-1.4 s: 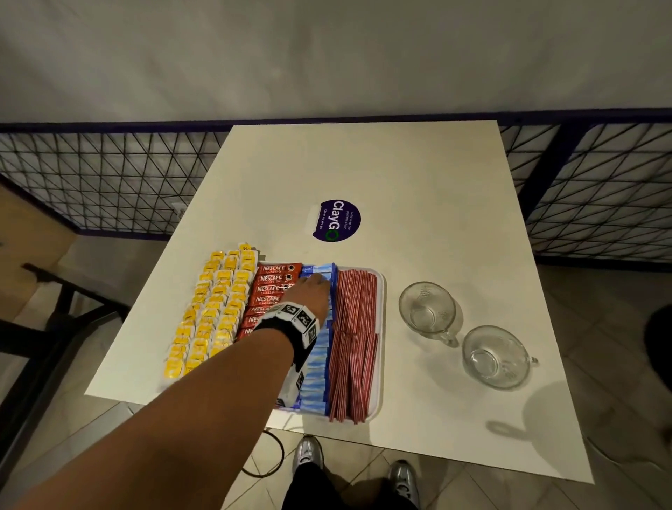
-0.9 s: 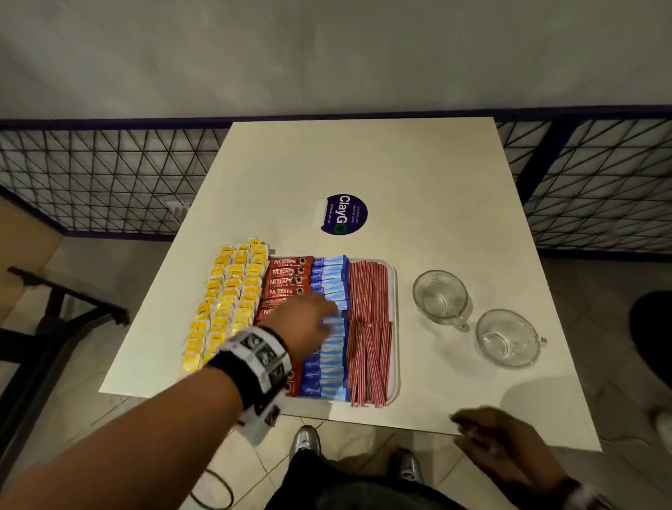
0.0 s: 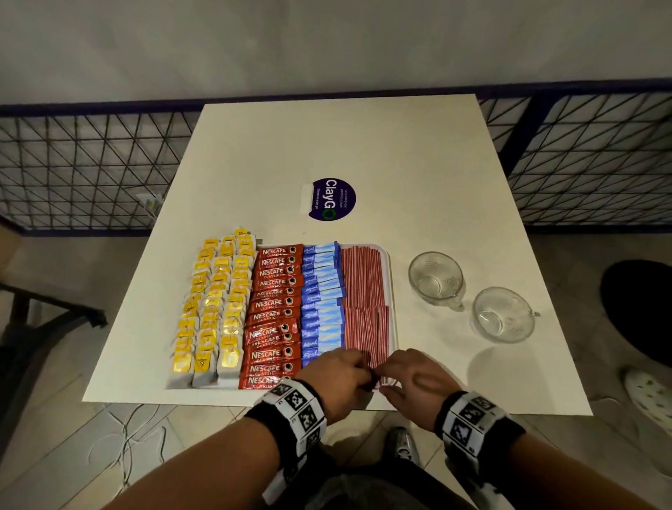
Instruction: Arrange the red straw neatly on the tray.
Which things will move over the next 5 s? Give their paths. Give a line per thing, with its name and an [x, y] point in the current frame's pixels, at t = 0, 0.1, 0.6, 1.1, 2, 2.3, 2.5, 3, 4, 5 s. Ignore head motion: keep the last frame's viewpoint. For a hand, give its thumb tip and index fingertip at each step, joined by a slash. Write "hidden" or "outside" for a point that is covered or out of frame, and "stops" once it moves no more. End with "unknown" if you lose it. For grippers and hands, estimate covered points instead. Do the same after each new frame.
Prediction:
white tray of sachets and straws: [284, 313] [284, 313] [284, 313] [292, 313] [293, 298] [299, 268] [299, 255] [304, 227] [310, 199] [304, 197]
bunch of red straws: [365, 313] [365, 313] [365, 314] [372, 197] stops
left hand: [368, 385]/[375, 375] [367, 380]/[371, 372] [361, 371]/[362, 351] [200, 318]/[202, 307] [180, 323]/[188, 325] [194, 288]/[199, 287] [196, 274]/[201, 271] [206, 242]/[210, 241] [212, 205]/[214, 212] [443, 298]/[457, 246]
right hand: [385, 394]/[377, 385] [390, 405]/[379, 395] [384, 390]/[376, 384] [396, 367]/[402, 370] [397, 354]/[395, 362] [391, 320]/[391, 327] [389, 301]/[389, 308] [378, 266]/[382, 266] [376, 237]/[392, 236] [489, 341]/[502, 276]

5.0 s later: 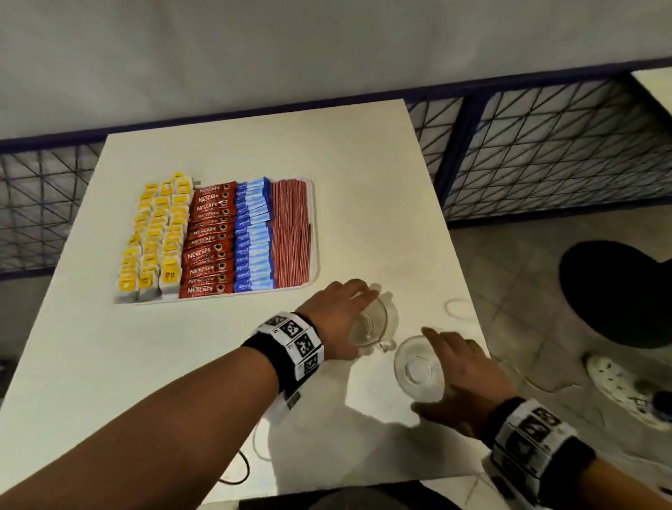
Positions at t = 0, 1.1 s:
clear glass cup: [366, 321] [333, 190]
clear glass cup: [420, 369] [341, 235]
left hand: [364, 353]/[378, 289] [320, 177]/[321, 165]
right hand: [408, 407]/[424, 322] [335, 258]/[356, 212]

